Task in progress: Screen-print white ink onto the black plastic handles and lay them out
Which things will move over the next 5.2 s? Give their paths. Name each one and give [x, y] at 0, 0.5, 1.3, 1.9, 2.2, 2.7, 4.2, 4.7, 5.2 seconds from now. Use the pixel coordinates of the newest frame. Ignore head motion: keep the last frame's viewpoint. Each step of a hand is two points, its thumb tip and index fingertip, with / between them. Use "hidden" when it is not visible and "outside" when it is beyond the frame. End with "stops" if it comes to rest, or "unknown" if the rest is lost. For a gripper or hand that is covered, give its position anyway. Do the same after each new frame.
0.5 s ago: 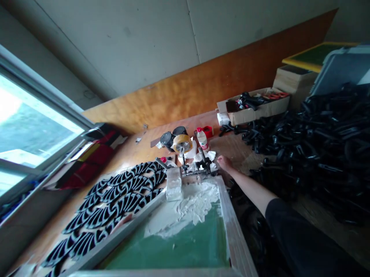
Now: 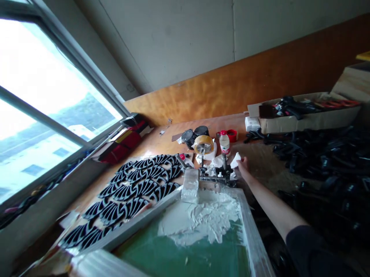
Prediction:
white wiping tissue: [235, 161] [225, 185] [200, 250] [206, 245] [198, 240] [202, 227] [248, 176] stops
bunch of black plastic handles: [151, 245] [151, 245] [151, 245] [151, 245] [151, 245] [151, 245] [153, 243] [156, 240] [155, 228]

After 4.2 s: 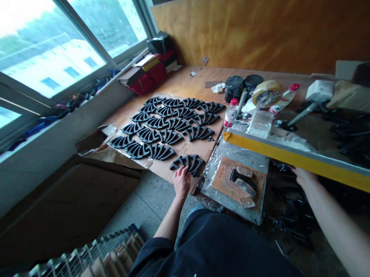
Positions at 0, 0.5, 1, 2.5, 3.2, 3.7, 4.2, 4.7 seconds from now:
hinged screen-printing frame: [283, 150] [283, 150] [283, 150] [283, 150] [283, 150] [308, 154] [257, 188] [251, 182]
ink-covered squeegee: [261, 124] [261, 124] [261, 124] [261, 124] [261, 124] [261, 124] [261, 124] [253, 165]
bunch of black plastic handles: [188, 164] [187, 163] [187, 154] [195, 150] stops
black plastic handle: [243, 179] [243, 179] [243, 179] [251, 183] hidden hidden hidden hidden
black plastic handle: hidden hidden hidden [337, 213] [277, 180] [247, 179] hidden hidden
left hand: [189, 173]/[189, 167] [192, 173]/[192, 165] [194, 166]/[194, 160] [258, 189]/[259, 185] [272, 213]/[280, 211] [223, 131]/[229, 131] [222, 173]/[221, 165] [220, 174]/[219, 166]

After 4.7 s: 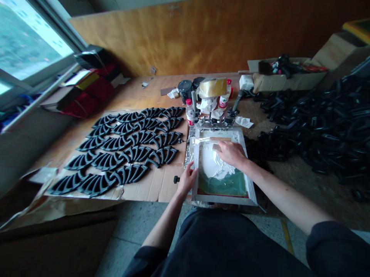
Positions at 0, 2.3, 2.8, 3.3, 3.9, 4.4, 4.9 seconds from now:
hinged screen-printing frame: [222, 165] [238, 128] [238, 128] [227, 166] [221, 164] [222, 165] [244, 131]
ink-covered squeegee: [218, 150] [213, 113] [213, 113] [213, 113] [217, 172] [213, 160] [216, 112]
black plastic handle: hidden [270, 158] [225, 163] hidden hidden hidden [173, 181]
right hand: [217, 151]/[218, 149] [267, 162]/[263, 157] [226, 162]/[218, 159] [244, 145]/[243, 144] [222, 171]/[219, 174] [215, 163]/[210, 159] [242, 139]/[242, 141]

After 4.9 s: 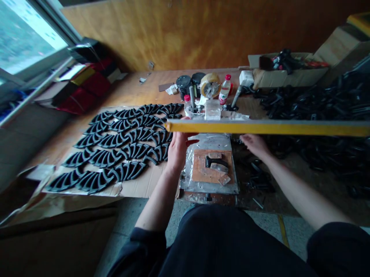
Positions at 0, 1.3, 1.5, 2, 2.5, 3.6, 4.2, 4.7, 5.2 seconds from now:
hinged screen-printing frame: [243, 127] [239, 120] [239, 120] [228, 161] [220, 161] [243, 131] [238, 121] stops
ink-covered squeegee: [213, 110] [213, 110] [213, 110] [213, 110] [212, 157] [212, 108] stops
black plastic handle: hidden [225, 156] [212, 161] hidden hidden [216, 161] [208, 166] [162, 173] [155, 182]
black plastic handle: hidden hidden hidden hidden hidden hidden hidden [261, 162] [255, 153]
left hand: [178, 127]/[188, 124] [178, 148]/[177, 152] [181, 128]/[185, 131] [187, 153]/[192, 151] [195, 165]/[192, 158] [179, 127]/[189, 124] [211, 169]/[216, 173] [168, 174]/[170, 181] [162, 180]/[159, 187]
right hand: [241, 136]/[240, 138] [228, 157]/[224, 154] [219, 162]/[211, 162] [247, 140]/[241, 139] [215, 159]/[211, 160] [233, 145]/[236, 148] [212, 168]/[212, 172] [255, 157]/[260, 161] [250, 156]/[253, 151]

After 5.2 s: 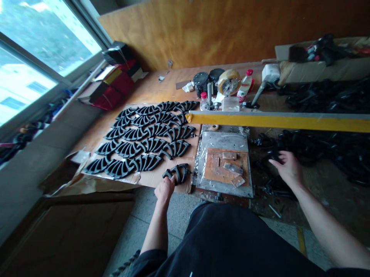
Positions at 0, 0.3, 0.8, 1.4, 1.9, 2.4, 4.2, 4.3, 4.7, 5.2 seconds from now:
hinged screen-printing frame: [260, 120] [260, 120] [242, 162] [234, 162] [235, 163] [264, 117] [248, 158] [242, 163] [234, 163] [235, 163]
ink-covered squeegee: [231, 105] [231, 105] [231, 105] [231, 171] [228, 152] [230, 104] [230, 104] [230, 104] [227, 145] [225, 164]
black plastic handle: [276, 157] [227, 163] hidden hidden hidden [165, 178] stops
left hand: [175, 175]/[172, 181] [192, 147]/[193, 149] [200, 152]/[206, 150] [208, 164]/[205, 158] [208, 164]/[205, 157] [193, 124]/[204, 119] [195, 138]/[208, 141] [202, 153]/[207, 151] [208, 165]/[206, 159] [208, 164]/[206, 160]
right hand: [270, 160]/[273, 154] [233, 164]/[224, 162] unknown

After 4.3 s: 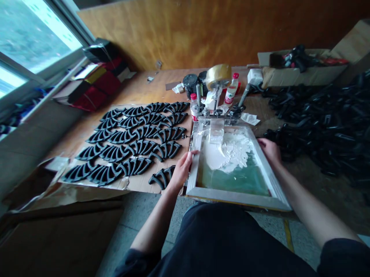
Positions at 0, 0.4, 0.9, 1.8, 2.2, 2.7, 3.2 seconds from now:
hinged screen-printing frame: [231, 162] [225, 162] [225, 162] [244, 115] stops
ink-covered squeegee: [216, 132] [216, 145] [215, 163] [219, 104] stops
black plastic handle: [167, 175] [167, 175] [167, 175] [167, 175] [167, 175] [137, 180] [130, 171]
black plastic handle: [161, 177] [161, 177] [161, 177] [161, 177] [161, 177] [159, 179] [155, 172]
black plastic handle: [156, 181] [156, 181] [156, 181] [156, 181] [156, 181] [154, 181] [150, 174]
black plastic handle: hidden hidden hidden [218, 161] [181, 179] [148, 186] [145, 178]
left hand: [192, 153]/[197, 151] [200, 165]/[197, 159] [199, 165]/[198, 161] [193, 133]/[202, 133] [174, 173]/[181, 177] [154, 181]/[161, 193] [152, 174]/[156, 187]

